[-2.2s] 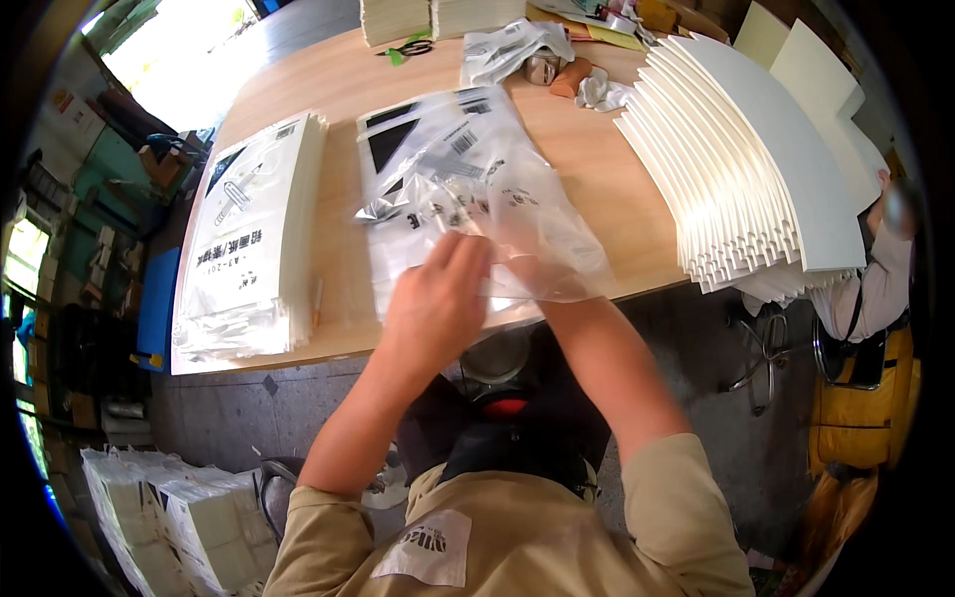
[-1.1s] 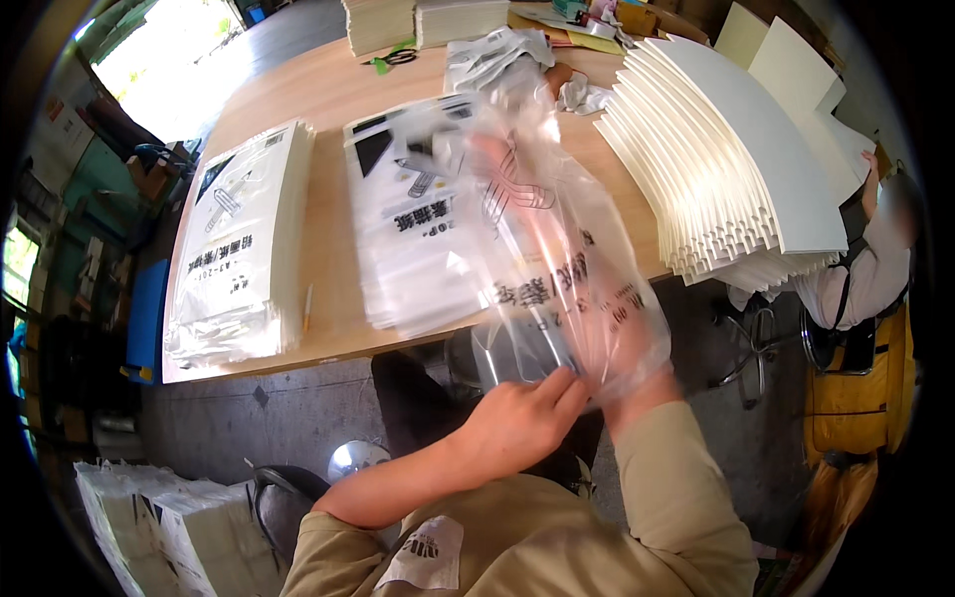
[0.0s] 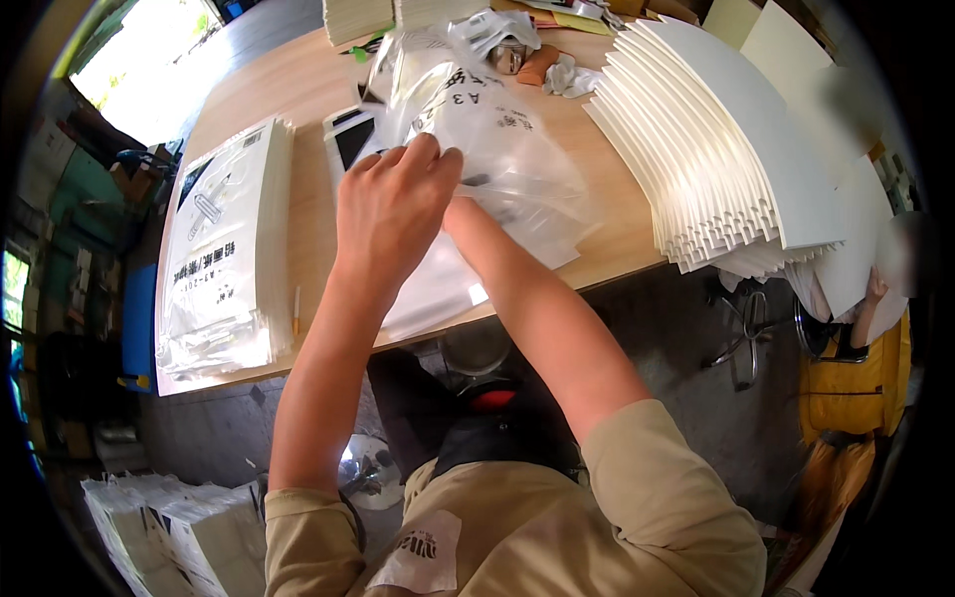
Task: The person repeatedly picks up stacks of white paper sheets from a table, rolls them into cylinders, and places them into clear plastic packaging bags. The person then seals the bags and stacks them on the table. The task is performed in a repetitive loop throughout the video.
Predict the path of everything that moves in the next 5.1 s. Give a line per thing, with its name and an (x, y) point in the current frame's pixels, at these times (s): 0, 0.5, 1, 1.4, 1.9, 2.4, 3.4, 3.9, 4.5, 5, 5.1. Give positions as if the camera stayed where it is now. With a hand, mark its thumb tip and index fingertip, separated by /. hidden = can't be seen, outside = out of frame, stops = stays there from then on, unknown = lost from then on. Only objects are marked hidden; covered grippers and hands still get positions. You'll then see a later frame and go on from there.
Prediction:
clear printed plastic bag: (470, 134) (444, 164) (458, 161) (442, 167) stops
bundle of white paper sheets: (764, 122) (764, 122) (764, 122) (764, 122) (790, 193) (738, 196) (770, 99) (647, 221) (594, 268) (607, 289) (611, 292)
left hand: (421, 179)/(447, 157) (449, 227)/(447, 199) (475, 275)/(475, 228) (566, 329)/(581, 293) (707, 192)/(706, 197) (725, 183)/(720, 169) (704, 147)/(730, 133) (664, 313)/(622, 216) (607, 357)/(590, 295) (623, 367)/(592, 309) (627, 370)/(595, 312)
right hand: (410, 132)/(395, 133) (424, 233)/(424, 210) (468, 283)/(459, 256) (786, 240)/(748, 242) (769, 284)/(754, 304) (846, 308)/(814, 265) (856, 245)/(864, 200) (708, 333)/(716, 283) (635, 388)/(648, 321) (651, 364)/(650, 337) (656, 365)/(653, 341)

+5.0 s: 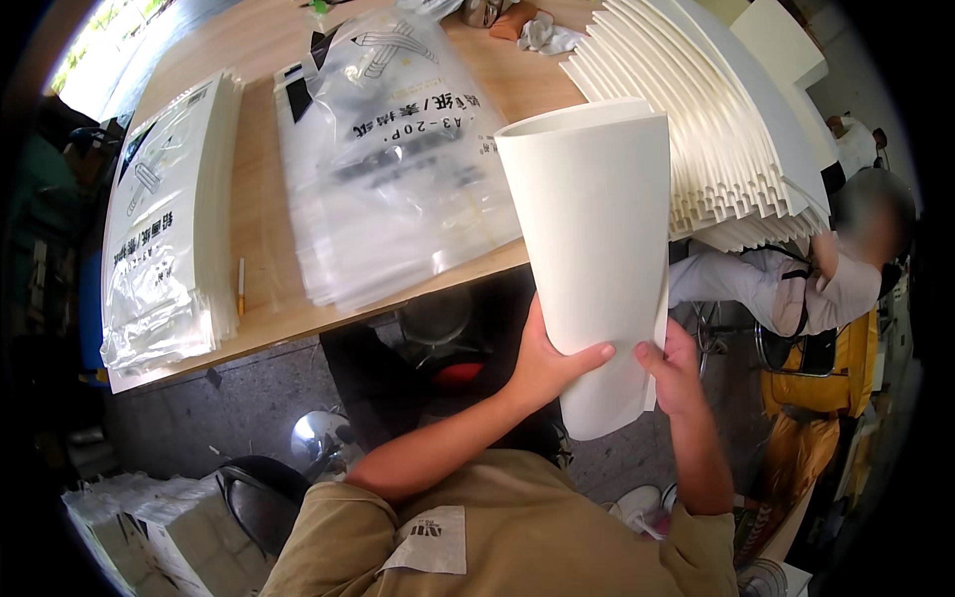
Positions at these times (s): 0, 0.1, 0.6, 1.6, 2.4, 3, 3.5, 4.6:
clear printed plastic bag: (410, 112) (410, 112) (410, 112) (411, 131) (407, 140) (415, 128) (399, 120) (510, 162)
bundle of white paper sheets: (594, 261) (599, 265) (565, 277) (609, 294) (528, 310) (553, 340) (557, 272) (508, 161)
left hand: (612, 349)/(575, 282) (615, 352)/(578, 285) (595, 349)/(556, 299) (454, 222)/(432, 228) (461, 207)/(426, 227) (479, 187)/(456, 188) (487, 154)/(471, 157) (647, 325)/(654, 318)
right hand: (638, 344)/(635, 315) (642, 346)/(637, 319) (627, 345)/(616, 340) (664, 354)/(651, 351) (609, 367)/(607, 365) (623, 360)/(619, 368) (629, 353)/(632, 340) (559, 221)/(575, 211)

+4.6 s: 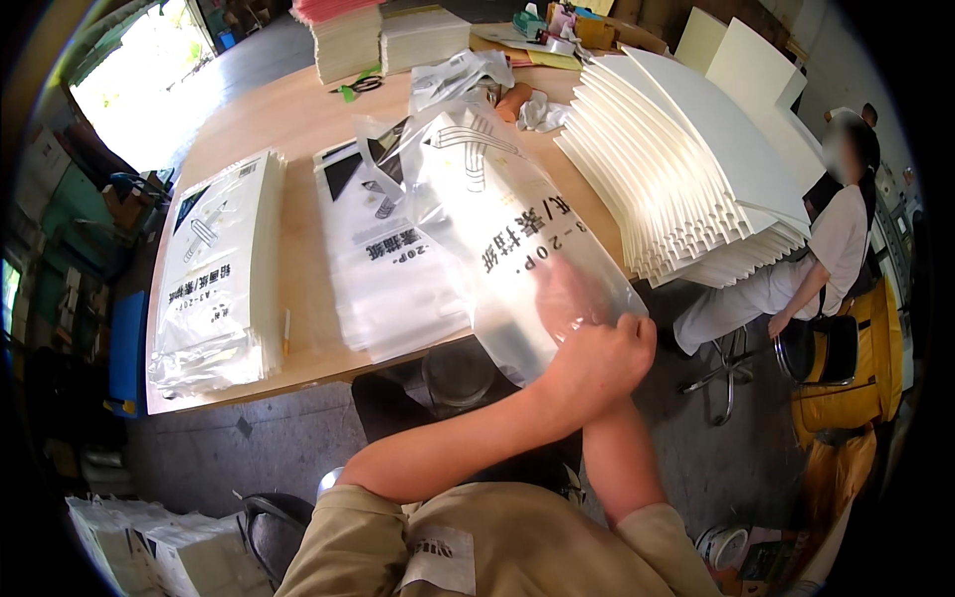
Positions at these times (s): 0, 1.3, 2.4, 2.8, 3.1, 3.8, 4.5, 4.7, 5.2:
clear printed plastic bag: (504, 231) (485, 260) (500, 270) (490, 271) (487, 273) (477, 269) (476, 277) (478, 273) (470, 273)
bundle of white paper sheets: (504, 231) (484, 260) (500, 270) (489, 271) (487, 273) (477, 269) (476, 277) (478, 273) (469, 267)
left hand: (620, 350)/(624, 342) (519, 353)/(517, 353) (529, 339)/(524, 338) (527, 351)/(524, 350) (527, 367)/(525, 362) (461, 424)/(436, 389) (466, 417)/(412, 382) (448, 412)/(446, 397) (456, 439)/(464, 443)
right hand: (544, 275)/(557, 266) (546, 391)/(547, 386) (527, 386)/(529, 376) (496, 398)/(489, 402) (493, 391)/(492, 405) (491, 392)/(483, 390) (487, 389)/(479, 391) (489, 374)/(485, 380) (484, 345)/(492, 361)

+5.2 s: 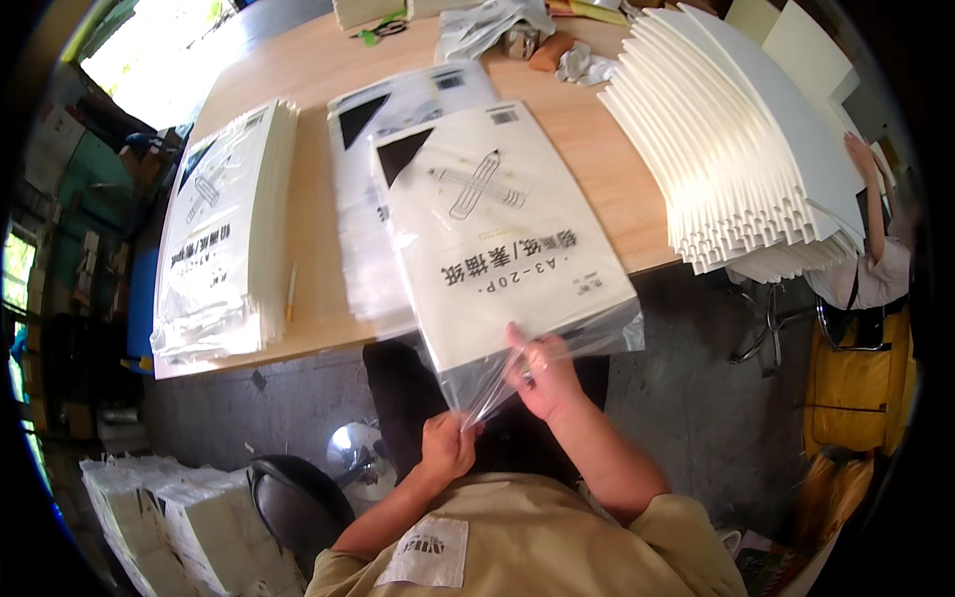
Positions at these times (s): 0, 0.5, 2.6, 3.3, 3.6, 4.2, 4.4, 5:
clear printed plastic bag: (500, 239) (495, 242) (217, 219) (212, 229) stops
bundle of white paper sheets: (500, 231) (495, 233) (218, 214) (213, 225) stops
bundle of white paper sheets: (783, 119) (783, 119) (783, 119) (783, 119) (794, 125) (808, 179) (797, 204) (777, 179)
left hand: (468, 421)/(477, 425) (463, 417)/(464, 392) (188, 282)/(171, 267) (216, 291)/(205, 266) (202, 297)/(192, 268) (676, 201)/(684, 212) (740, 172)/(742, 187) (752, 167)/(747, 155)
right hand: (509, 323)/(516, 342) (540, 331)/(531, 346) (264, 288)/(283, 238) (809, 217)/(821, 194) (798, 192)/(803, 180) (768, 298)/(779, 291) (748, 355)/(769, 338) (852, 287)/(839, 287)

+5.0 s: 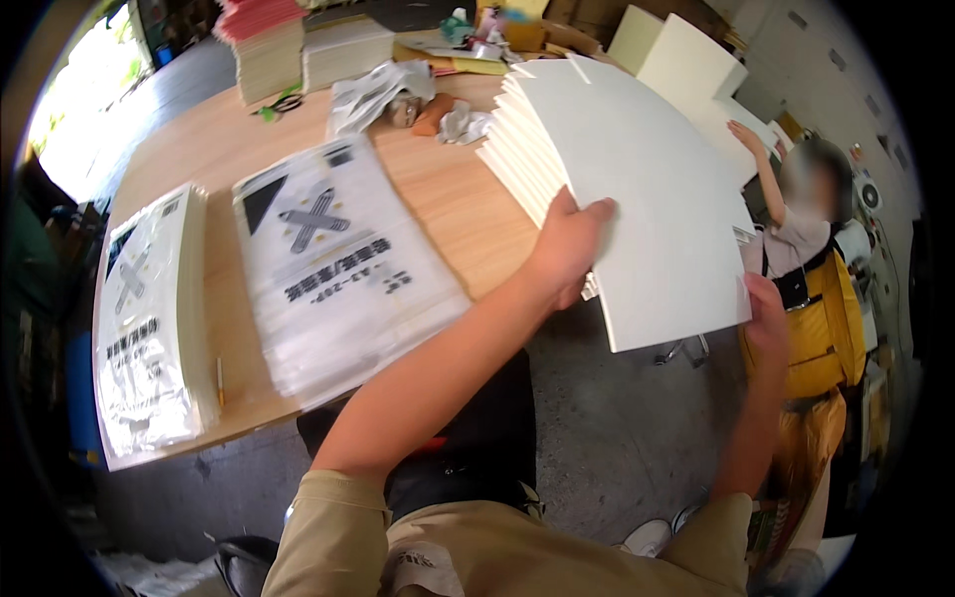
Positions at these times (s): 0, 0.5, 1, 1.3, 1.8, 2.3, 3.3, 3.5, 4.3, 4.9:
bundle of white paper sheets: (649, 201) (663, 166) (646, 156) stops
left hand: (615, 200)/(613, 189) (610, 135)/(595, 138) (358, 279)/(341, 244) (359, 380)/(348, 340) (360, 386)/(359, 376) (345, 368)/(338, 364) (326, 324)/(319, 332) (330, 327)/(325, 325) (325, 308)/(328, 306) (349, 312)/(347, 316)
right hand: (751, 272)/(737, 276) (745, 222)/(740, 230) (700, 361)/(694, 350) (419, 366)/(415, 330) (421, 363)/(413, 342) (404, 355)/(401, 332) (385, 388)/(383, 380) (369, 401)/(368, 393) (353, 328)/(355, 302) (384, 357)/(369, 333)

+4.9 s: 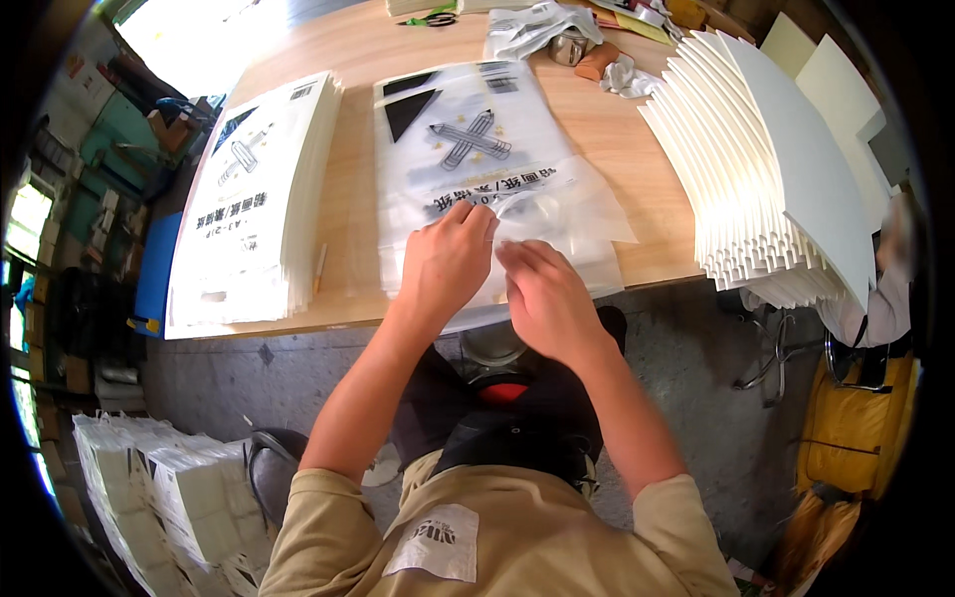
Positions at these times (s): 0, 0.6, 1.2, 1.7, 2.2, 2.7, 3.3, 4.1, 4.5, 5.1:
clear printed plastic bag: (492, 187) (482, 179) (530, 166) (553, 153) (532, 193) (543, 188) (558, 191) (536, 180) (535, 192) (568, 168)
left hand: (487, 225)/(483, 230) (514, 277)/(519, 274) (555, 325)/(562, 324) (562, 360)/(562, 358) (432, 236)/(431, 214) (550, 263)/(553, 264) (521, 295)/(523, 298) (438, 248)/(427, 233) (514, 272)/(496, 222) (589, 313)/(633, 253)
right hand: (512, 282)/(503, 253) (474, 177)/(471, 158) (494, 115)/(494, 93) (498, 82)/(501, 60) (462, 154)/(456, 130) (482, 126)/(481, 101) (511, 109)/(516, 86) (496, 237)/(499, 216) (509, 247)/(514, 205) (571, 252)/(575, 207)

